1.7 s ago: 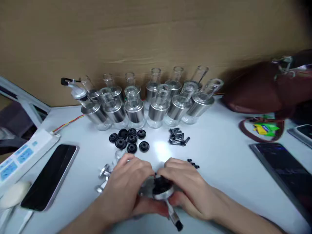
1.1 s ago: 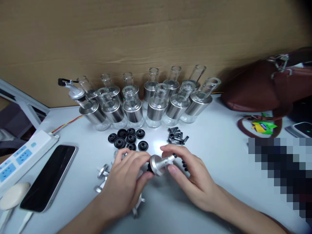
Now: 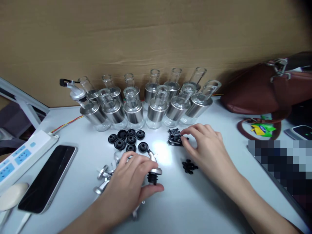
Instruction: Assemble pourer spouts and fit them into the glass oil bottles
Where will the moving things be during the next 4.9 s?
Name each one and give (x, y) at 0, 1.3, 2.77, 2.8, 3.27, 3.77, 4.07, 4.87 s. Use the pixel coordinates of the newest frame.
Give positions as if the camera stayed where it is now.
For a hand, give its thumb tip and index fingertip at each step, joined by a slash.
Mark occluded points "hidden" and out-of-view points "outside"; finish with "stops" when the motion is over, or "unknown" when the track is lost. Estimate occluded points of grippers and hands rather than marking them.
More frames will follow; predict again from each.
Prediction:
black spout lever: hidden (186, 139) (166, 152) (166, 152) (164, 158) (165, 153) (163, 155) (159, 161)
left hand: (163, 181)/(158, 167) (152, 169)/(160, 168) (145, 179)/(166, 177) (145, 179)/(166, 177) (146, 177)/(164, 173) (141, 177)/(163, 173) (145, 177)/(161, 173) (149, 176)/(161, 172)
right hand: (184, 135)/(181, 136) (183, 138)/(182, 142) (174, 159)/(174, 165) (175, 158)/(175, 165) (173, 163)/(172, 170) (171, 162)/(170, 166) (167, 166)/(166, 166) (163, 178)/(157, 167)

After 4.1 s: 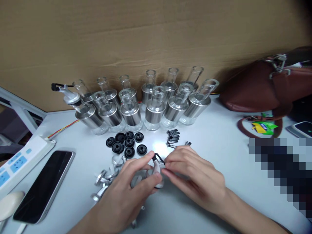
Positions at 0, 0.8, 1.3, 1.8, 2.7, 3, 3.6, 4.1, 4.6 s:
silver pourer spout with black stopper: (157, 173) (155, 174) (157, 176) (154, 181) (153, 186) (152, 187) (162, 179) (165, 182) (170, 190)
black spout lever: (160, 159) (156, 166) (158, 162) (154, 170) (155, 174) (155, 176) (153, 168) (154, 173) (157, 184)
left hand: (143, 182)/(160, 178) (147, 182)/(160, 178) (151, 185)/(153, 163) (150, 174)/(152, 163) (151, 179)/(152, 163) (153, 180)/(158, 172) (150, 178)/(146, 171) (160, 189)/(149, 180) (162, 197)/(153, 192)
right hand: (166, 170)/(164, 171) (160, 184)/(155, 172) (163, 168)/(162, 171) (160, 174)/(157, 175) (160, 179)/(159, 185) (159, 179)/(161, 187) (163, 187)/(154, 169) (156, 190)/(153, 170) (158, 188)/(157, 182)

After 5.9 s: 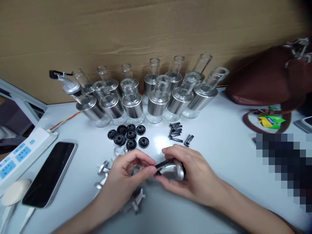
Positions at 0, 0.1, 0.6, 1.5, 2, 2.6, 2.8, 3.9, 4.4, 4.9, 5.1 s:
silver pourer spout with black stopper: (173, 171) (173, 171) (175, 172) (174, 173) (176, 177) (178, 180) (178, 182) (187, 183) (192, 187) (224, 191) (233, 183)
black spout lever: (162, 163) (163, 164) (163, 165) (162, 165) (164, 168) (165, 171) (165, 171) (169, 177) (174, 182) (200, 178) (210, 170)
glass oil bottle with steel sleeve: (112, 105) (112, 105) (112, 105) (112, 105) (112, 105) (112, 105) (112, 105) (112, 105) (112, 105) (108, 104) (91, 110)
left hand: (156, 168)/(154, 167) (155, 170)/(152, 169) (156, 171)/(159, 166) (159, 174)/(160, 168) (161, 177)/(160, 173) (163, 179)/(161, 176) (164, 180)/(162, 179) (158, 167)/(159, 174) (120, 128)/(106, 108) (111, 95)/(92, 73) unknown
right hand: (158, 173)/(160, 156) (159, 173)/(162, 157) (160, 174)/(164, 158) (160, 176)/(161, 159) (162, 177)/(163, 165) (162, 180)/(162, 169) (162, 179)/(159, 169) (164, 182)/(181, 185) (169, 185)/(186, 188) (194, 178)/(197, 183) (202, 171)/(207, 176)

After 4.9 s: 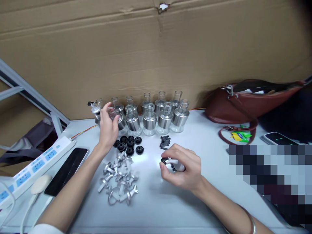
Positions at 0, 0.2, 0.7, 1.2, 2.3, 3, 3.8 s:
silver pourer spout with black stopper: (176, 165) (180, 160) (184, 149) (181, 135) (165, 147) (164, 152) (100, 92)
black spout lever: (165, 159) (170, 155) (177, 142) (182, 126) (170, 140) (169, 143) (99, 83)
glass oil bottle with steel sleeve: (117, 120) (112, 121) (153, 156) (155, 155) (152, 155) (153, 155) (111, 112)
left hand: (120, 114)/(111, 102) (118, 116)/(100, 104) (161, 149)/(158, 143) (168, 162)/(163, 133) (165, 165)/(160, 141) (166, 165)/(165, 148) (113, 102)/(96, 79)
right hand: (163, 160)/(163, 161) (166, 155)/(168, 157) (173, 143)/(173, 142) (177, 149)/(176, 132) (167, 155)/(153, 147) (165, 156)/(157, 142) (178, 160)/(183, 141)

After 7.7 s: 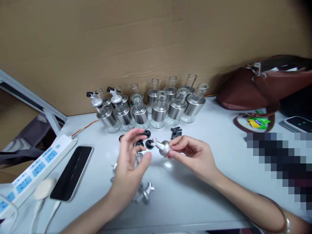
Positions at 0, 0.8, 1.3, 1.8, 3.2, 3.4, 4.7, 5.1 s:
silver pourer spout: (163, 148) (156, 158) (155, 157) (155, 157) (158, 160) (159, 162) (170, 168) (172, 170)
small black spout tip: hidden hidden hidden (177, 149) (181, 137) (179, 137) (177, 159) (179, 161)
right hand: (166, 153)/(175, 157) (179, 143)/(177, 148) (190, 148)/(189, 155) (180, 146)/(173, 150) (183, 134)/(182, 136) (180, 137)/(182, 140) (177, 157)/(162, 158) (178, 158)/(169, 164)

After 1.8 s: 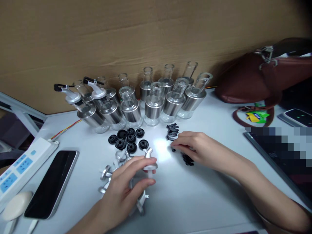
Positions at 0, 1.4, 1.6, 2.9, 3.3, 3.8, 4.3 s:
silver pourer spout: (149, 164) (152, 168) (154, 171) (167, 181) (170, 184) (163, 160) (170, 157)
small black spout tip: (174, 150) (179, 137) (177, 138) (175, 171) (179, 174) (179, 158) (189, 157)
left hand: (149, 177)/(156, 162) (150, 182)/(160, 170) (151, 183)/(162, 172) (163, 201)/(172, 188) (166, 206)/(175, 190) (119, 147)/(122, 143) (115, 147)/(118, 147)
right hand: (177, 146)/(170, 151) (181, 133)/(180, 135) (178, 139)/(180, 141) (176, 170)/(157, 168) (178, 172)/(165, 175) (180, 156)/(170, 155) (178, 147)/(177, 151)

